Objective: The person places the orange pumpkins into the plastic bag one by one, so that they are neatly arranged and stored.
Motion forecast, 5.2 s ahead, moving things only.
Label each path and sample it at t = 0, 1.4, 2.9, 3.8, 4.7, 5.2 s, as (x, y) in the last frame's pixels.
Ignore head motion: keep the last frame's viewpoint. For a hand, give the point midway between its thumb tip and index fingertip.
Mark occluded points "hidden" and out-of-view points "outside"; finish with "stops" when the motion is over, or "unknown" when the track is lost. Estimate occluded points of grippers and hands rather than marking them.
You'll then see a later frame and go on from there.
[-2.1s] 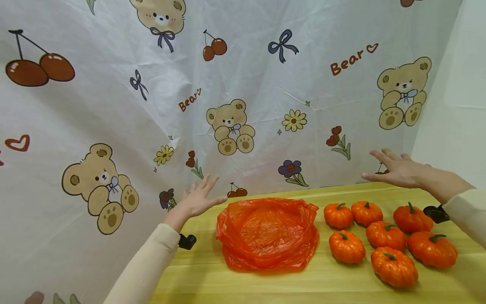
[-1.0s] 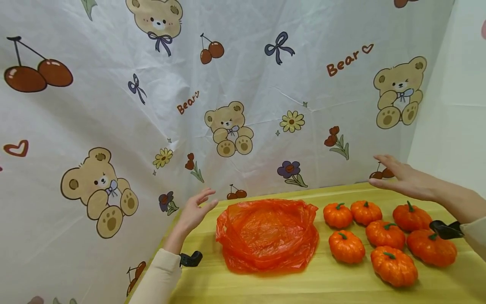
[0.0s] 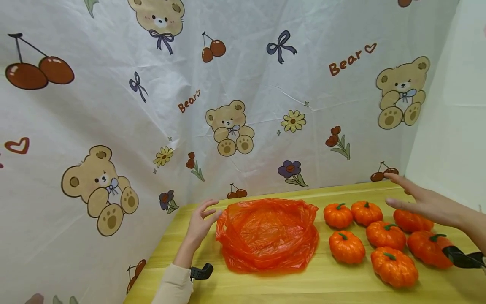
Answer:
small orange pumpkin: (431, 249) (431, 249) (430, 240) (400, 212) (346, 197) (319, 196)
left hand: (223, 208) (230, 221) (230, 227) stops
right hand: (392, 186) (419, 226) (425, 238) (397, 208) (343, 196) (317, 196)

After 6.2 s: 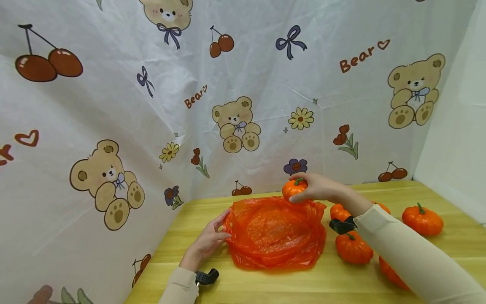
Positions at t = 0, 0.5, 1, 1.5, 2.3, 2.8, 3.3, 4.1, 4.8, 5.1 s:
small orange pumpkin: (295, 190) (282, 192) (266, 195) (253, 203) (249, 214) stops
right hand: (293, 190) (280, 193) (265, 196) (253, 205) (253, 214) (254, 216) (258, 216) (264, 209) (273, 216) (280, 222)

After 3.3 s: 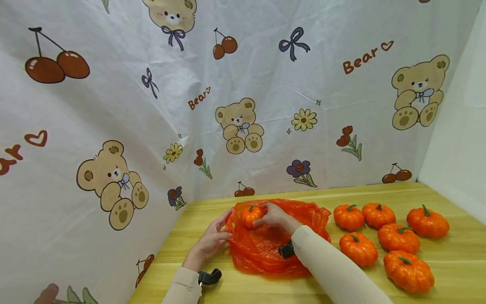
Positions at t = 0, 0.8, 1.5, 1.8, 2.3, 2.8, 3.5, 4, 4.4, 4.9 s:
right hand: (261, 217) (267, 210) (276, 217) (283, 223) (301, 233) (323, 237) (367, 240) (387, 246) (400, 254) (410, 269)

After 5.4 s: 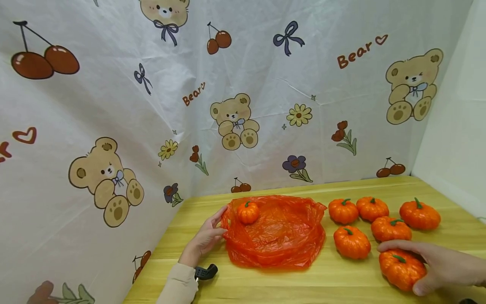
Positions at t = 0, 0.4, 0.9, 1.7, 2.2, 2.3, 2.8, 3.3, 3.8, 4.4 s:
small orange pumpkin: (402, 269) (390, 252) (352, 222) (311, 201) (296, 198) (294, 198) (283, 197) (274, 201) (268, 207) (265, 208)
right hand: (405, 269) (388, 246) (350, 219) (310, 198) (296, 195) (293, 197) (281, 198) (273, 202) (272, 206) (275, 209)

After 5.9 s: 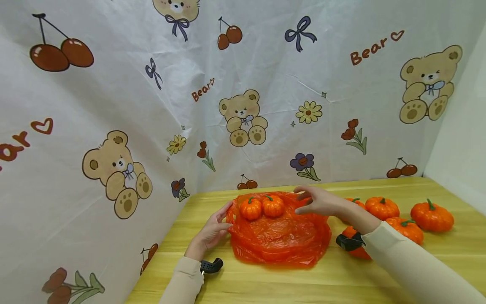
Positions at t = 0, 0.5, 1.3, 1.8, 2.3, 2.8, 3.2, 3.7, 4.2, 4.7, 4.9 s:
small orange pumpkin: (357, 245) (357, 245) (357, 245) (357, 245) (356, 243) (356, 244) (353, 233) (341, 218) (321, 205) (303, 197) (295, 198)
right hand: (297, 203) (315, 212) (342, 224) (346, 234) (349, 241) (350, 243) (347, 232) (335, 217) (316, 207) (299, 197) (292, 198)

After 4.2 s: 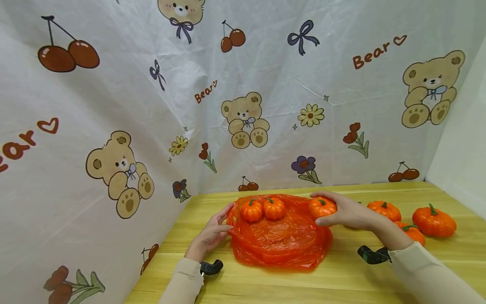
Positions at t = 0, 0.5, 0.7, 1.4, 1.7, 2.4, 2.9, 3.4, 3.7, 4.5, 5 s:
small orange pumpkin: (323, 208) (304, 199) (297, 200) (293, 206) (293, 207) (295, 209) stops
right hand: (317, 209) (300, 199) (294, 200) (294, 206) (295, 207) (301, 209) (303, 209) (305, 206) (306, 207) (330, 207) (361, 207)

